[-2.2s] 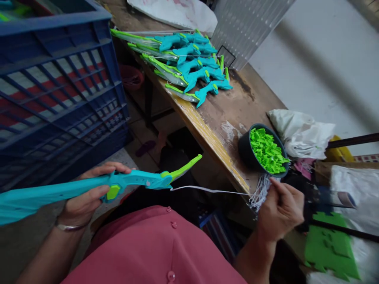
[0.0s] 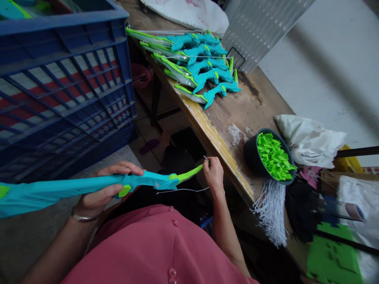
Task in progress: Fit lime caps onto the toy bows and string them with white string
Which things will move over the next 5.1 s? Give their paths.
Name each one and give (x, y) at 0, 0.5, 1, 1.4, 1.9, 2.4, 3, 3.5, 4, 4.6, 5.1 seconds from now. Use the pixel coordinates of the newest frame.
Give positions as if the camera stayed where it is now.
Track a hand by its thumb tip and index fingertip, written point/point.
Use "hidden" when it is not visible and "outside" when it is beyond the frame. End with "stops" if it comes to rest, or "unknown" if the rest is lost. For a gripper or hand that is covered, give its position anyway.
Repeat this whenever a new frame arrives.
teal and lime toy bow: (123, 186) (162, 191) (170, 206) (162, 225) (71, 210) (79, 209) (81, 210) (83, 200) (124, 211) (174, 226) (167, 226)
white string: (191, 190) (199, 184) (209, 176) (189, 207) (158, 209) (83, 211) (86, 212) (74, 212) (187, 203) (157, 193) (199, 210)
left hand: (121, 185)/(130, 170) (28, 190)/(69, 158) (73, 169)/(79, 156) (49, 181)/(94, 174) (45, 199)/(89, 206) (58, 196)/(95, 206) (60, 197)/(97, 207) (61, 191)/(103, 199) unknown

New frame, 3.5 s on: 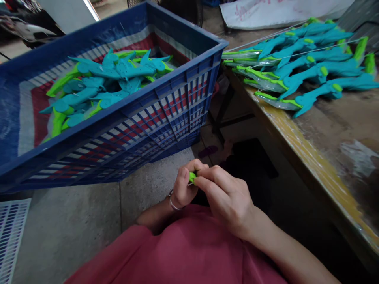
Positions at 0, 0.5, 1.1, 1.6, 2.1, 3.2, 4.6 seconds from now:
teal and lime toy bow: (192, 178) (221, 199) (269, 235) (254, 230) (256, 232) (253, 233) (261, 237)
white string: (191, 185) (294, 222) (263, 195) (317, 238) (333, 255) (298, 243) (318, 246)
right hand: (204, 186)/(195, 185) (210, 177)/(205, 171) (304, 167)/(295, 183) (227, 179)/(231, 180) (227, 175)/(238, 181) (231, 175)/(230, 178) (232, 177)/(231, 180)

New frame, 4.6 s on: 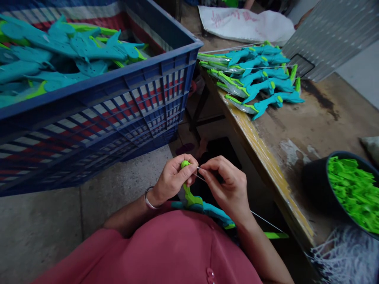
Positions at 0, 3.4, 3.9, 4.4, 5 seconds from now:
teal and lime toy bow: (226, 220) (266, 67) stops
white string: (261, 218) hidden hidden hidden (250, 50)
teal and lime toy bow: hidden (68, 44) (136, 88) (227, 145) (225, 178)
left hand: (196, 165)/(195, 170) (86, 28)/(74, 31) unknown
right hand: (202, 170)/(201, 173) (247, 144)/(251, 137) (245, 147)/(251, 140) (324, 167)/(329, 167) (358, 170)/(348, 174)

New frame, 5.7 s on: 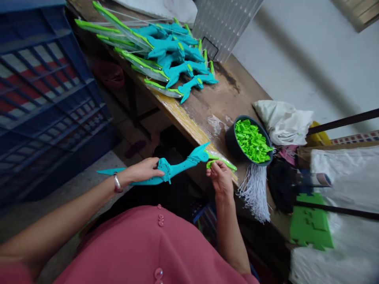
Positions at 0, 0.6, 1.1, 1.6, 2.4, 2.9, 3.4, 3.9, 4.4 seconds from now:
teal and lime toy bow: (164, 170) (165, 177) (164, 179) (162, 180) (163, 179) (163, 179) (166, 178) (165, 181) (159, 182)
lime cap: (210, 164) (172, 176) (167, 184) (163, 181) (162, 183) (162, 184) (164, 180) (165, 182) (157, 179)
left hand: (165, 175)/(162, 171) (165, 182)/(161, 178) (160, 185)/(159, 180) (159, 185)/(157, 181) (158, 184)/(157, 183) (162, 184)/(157, 182) (164, 182)/(162, 180) (164, 181)/(160, 179) (158, 178)/(159, 172)
right hand: (213, 162)/(214, 163) (178, 177)/(172, 176) (170, 181)/(166, 178) (163, 179)/(159, 180) (160, 186)/(158, 181) (162, 187)/(160, 185) (162, 181)/(168, 174) (177, 175)/(180, 168) (241, 136)/(242, 136)

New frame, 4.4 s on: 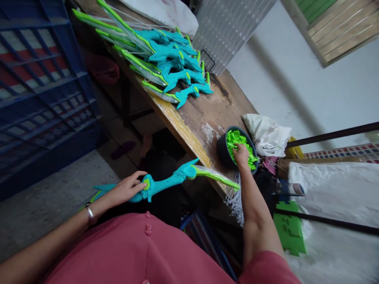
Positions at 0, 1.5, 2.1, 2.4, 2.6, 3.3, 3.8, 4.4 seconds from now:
teal and lime toy bow: (147, 187) (140, 164) (142, 167) (145, 172) (148, 173) (158, 180) (166, 164) (106, 149)
lime cap: (146, 185) hidden hidden hidden hidden hidden hidden (105, 151)
lime cap: hidden (148, 171) (148, 172) (151, 177) (154, 178) (163, 185) (162, 168) hidden
left hand: (148, 183)/(148, 177) (147, 171)/(142, 171) (149, 175)/(146, 170) (150, 179)/(146, 178) (151, 179)/(145, 182) (162, 187)/(160, 181) (170, 171)/(167, 158) (161, 152)/(154, 141)
right hand: (230, 145)/(231, 146) (153, 176)/(151, 171) (151, 174)/(160, 171) (151, 179)/(152, 174) (153, 180)/(157, 182) (167, 186)/(165, 181) (203, 188)/(201, 188) (224, 194)/(225, 195)

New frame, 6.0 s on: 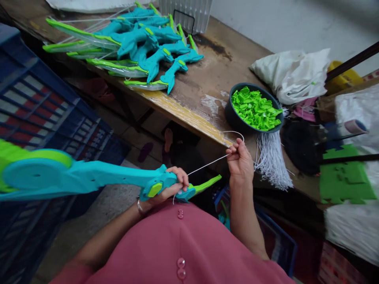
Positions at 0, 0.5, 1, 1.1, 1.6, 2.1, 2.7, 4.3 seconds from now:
teal and lime toy bow: (155, 185) (140, 189) (117, 183) (114, 184) (116, 186) (116, 185) (121, 182) (182, 192)
lime cap: (155, 189) (139, 194) (116, 188) (113, 190) (116, 192) (115, 191) (120, 188) hidden
white string: (213, 162) (211, 164) (247, 173) (249, 177) (206, 155) (207, 155) (199, 150) (201, 156)
left hand: (185, 184)/(181, 183) (173, 184)/(169, 183) (156, 174)/(153, 173) (153, 173)/(149, 172) (156, 175)/(152, 175) (155, 174)/(150, 174) (158, 174)/(153, 174) (67, 170)/(113, 174)
right hand: (239, 139)/(238, 140) (256, 137)/(256, 140) (314, 159)/(317, 155) (287, 159)/(285, 156) (211, 156)/(207, 158) (211, 155)/(208, 157) (202, 153)/(200, 152) (204, 158)/(203, 160)

